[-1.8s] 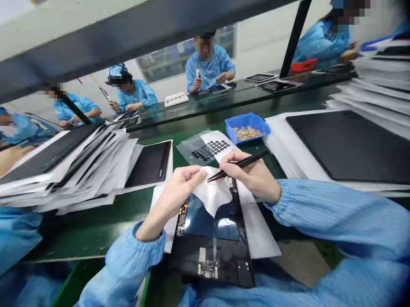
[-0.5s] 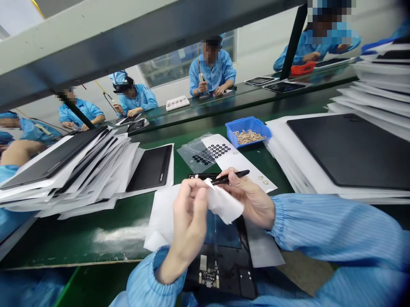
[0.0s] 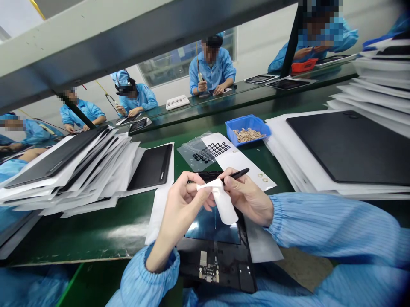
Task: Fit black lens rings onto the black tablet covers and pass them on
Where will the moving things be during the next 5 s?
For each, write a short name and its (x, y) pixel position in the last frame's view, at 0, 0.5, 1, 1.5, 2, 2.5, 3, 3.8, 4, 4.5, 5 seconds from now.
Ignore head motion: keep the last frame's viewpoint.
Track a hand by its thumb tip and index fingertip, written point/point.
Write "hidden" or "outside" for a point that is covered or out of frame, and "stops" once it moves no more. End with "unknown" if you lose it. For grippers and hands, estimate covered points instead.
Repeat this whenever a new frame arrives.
black tablet cover: (217, 237) (217, 237) (217, 237) (217, 237) (217, 237) (214, 224) (207, 212) (214, 193) (214, 198) (215, 196) (210, 196)
white wiping cloth: (221, 200) (222, 201) (195, 193) (212, 196) (227, 186) (218, 168) (218, 159) (198, 150) (195, 149) (197, 150) (198, 152)
black tweezers: (233, 176) (234, 177) hidden hidden hidden hidden hidden hidden (233, 127) (232, 116) (229, 122)
left hand: (212, 184)/(203, 188) (212, 191)/(221, 187) (189, 183)/(200, 183) (212, 200)/(221, 195) (184, 189)/(184, 185) (193, 182)/(187, 184) (182, 166)/(189, 173) (196, 156)/(191, 168) (199, 159)/(197, 170) (199, 160)/(201, 170) (199, 159)/(202, 157)
right hand: (224, 177)/(224, 180) (228, 171)/(221, 180) (229, 168)/(219, 162) (205, 202)/(194, 195) (224, 181)/(230, 188) (217, 168)/(217, 172) (217, 160)/(216, 165) (207, 147)/(201, 151) stops

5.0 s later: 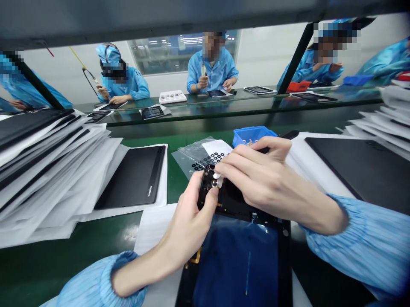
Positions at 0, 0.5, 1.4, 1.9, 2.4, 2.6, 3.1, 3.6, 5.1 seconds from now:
black tablet cover: (237, 254) (237, 255) (238, 257) (238, 258) (241, 258) (248, 260) (255, 264) (252, 262) (247, 272)
white wiping cloth: (217, 176) (216, 175) (217, 176) (217, 175) (220, 172) (238, 154) (236, 153) (220, 183) (218, 182)
black tweezers: (283, 139) (282, 142) (282, 141) (281, 141) (290, 133) (293, 134) (301, 135) (311, 137) (304, 144)
left hand: (217, 186)/(221, 181) (216, 185)/(220, 185) (216, 186)/(219, 187) (216, 185)/(219, 186) (216, 187)/(219, 183) (214, 192)/(220, 180) (214, 199)/(218, 189) (216, 197)/(220, 186) (218, 198)/(222, 192)
right hand: (233, 168)/(221, 174) (228, 173)/(221, 176) (230, 171)/(224, 176) (234, 169)/(226, 177) (239, 162)/(229, 172) (253, 144)/(245, 155) (247, 146)/(242, 155) (239, 180)/(230, 187) (236, 179)/(226, 183)

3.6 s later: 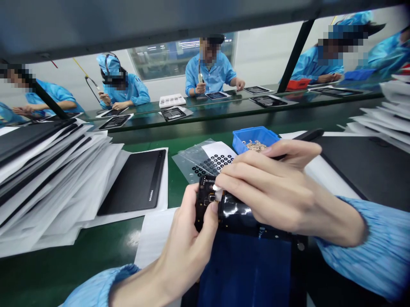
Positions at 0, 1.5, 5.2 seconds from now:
black tablet cover: (249, 268) (248, 270) (245, 246)
black tweezers: (304, 140) (298, 147) hidden
left hand: (214, 201)/(218, 190) (217, 202)/(220, 196) (209, 192)/(211, 198)

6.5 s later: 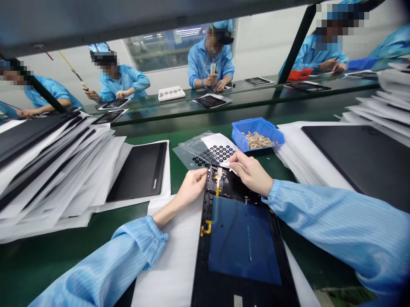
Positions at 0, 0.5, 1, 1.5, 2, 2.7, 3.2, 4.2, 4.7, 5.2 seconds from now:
white wiping cloth: (231, 165) (230, 166) (229, 169) (229, 169) (229, 172) (231, 169) (229, 167) (227, 167) (226, 168) (223, 174)
left hand: (216, 172)/(212, 184) (203, 172)/(206, 179) (196, 172)/(202, 179) (195, 174)/(199, 175) (203, 173)/(202, 173) (222, 180)/(221, 177) (221, 171)/(218, 180) (220, 173)/(217, 179) (221, 172)/(215, 181) (212, 167)/(216, 175)
right hand: (230, 163)/(229, 166) (230, 164)/(230, 168) (229, 167)/(230, 170) (229, 167)/(230, 170) (228, 168)/(229, 171) (229, 165)/(230, 169) (231, 163)/(230, 166) (229, 166)/(228, 169) (229, 167)/(228, 170) (216, 175)/(220, 176)

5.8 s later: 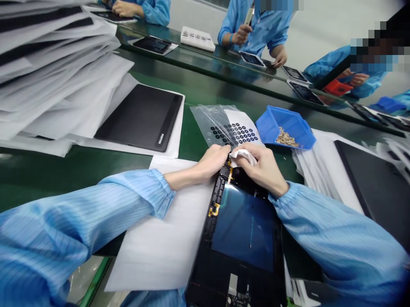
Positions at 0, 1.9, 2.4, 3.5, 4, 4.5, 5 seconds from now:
black tablet cover: (242, 235) (290, 279) (217, 234) (221, 234) stops
white wiping cloth: (243, 156) (343, 147) (289, 153) (130, 105) hidden outside outside
black tweezers: hidden hidden hidden (312, 188) (298, 189) (301, 169) hidden
left hand: (231, 149)/(229, 159) (241, 151)/(215, 165) (228, 176)/(204, 179) (144, 92)/(144, 87) unknown
right hand: (236, 156)/(233, 159) (389, 166)/(371, 167) (298, 168)/(299, 173) (287, 182)/(284, 183) (271, 187)/(278, 184) (288, 166)/(282, 169) (233, 134)/(226, 137)

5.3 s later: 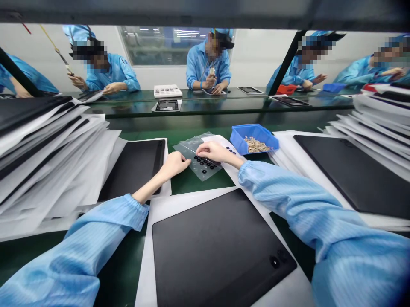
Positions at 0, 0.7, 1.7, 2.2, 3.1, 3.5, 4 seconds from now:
black lens ring: hidden hidden hidden hidden (264, 220) (286, 250) (285, 252)
left hand: (191, 162)/(186, 167) (195, 150)/(194, 154) (197, 152)/(197, 156) (197, 154)/(197, 156) (246, 224)/(245, 226) stops
right hand: (199, 154)/(197, 155) (197, 147)/(197, 147) (200, 152)/(198, 154) (196, 151)/(199, 155) (266, 217)/(271, 223) (290, 251)/(297, 262) (290, 251)/(294, 260)

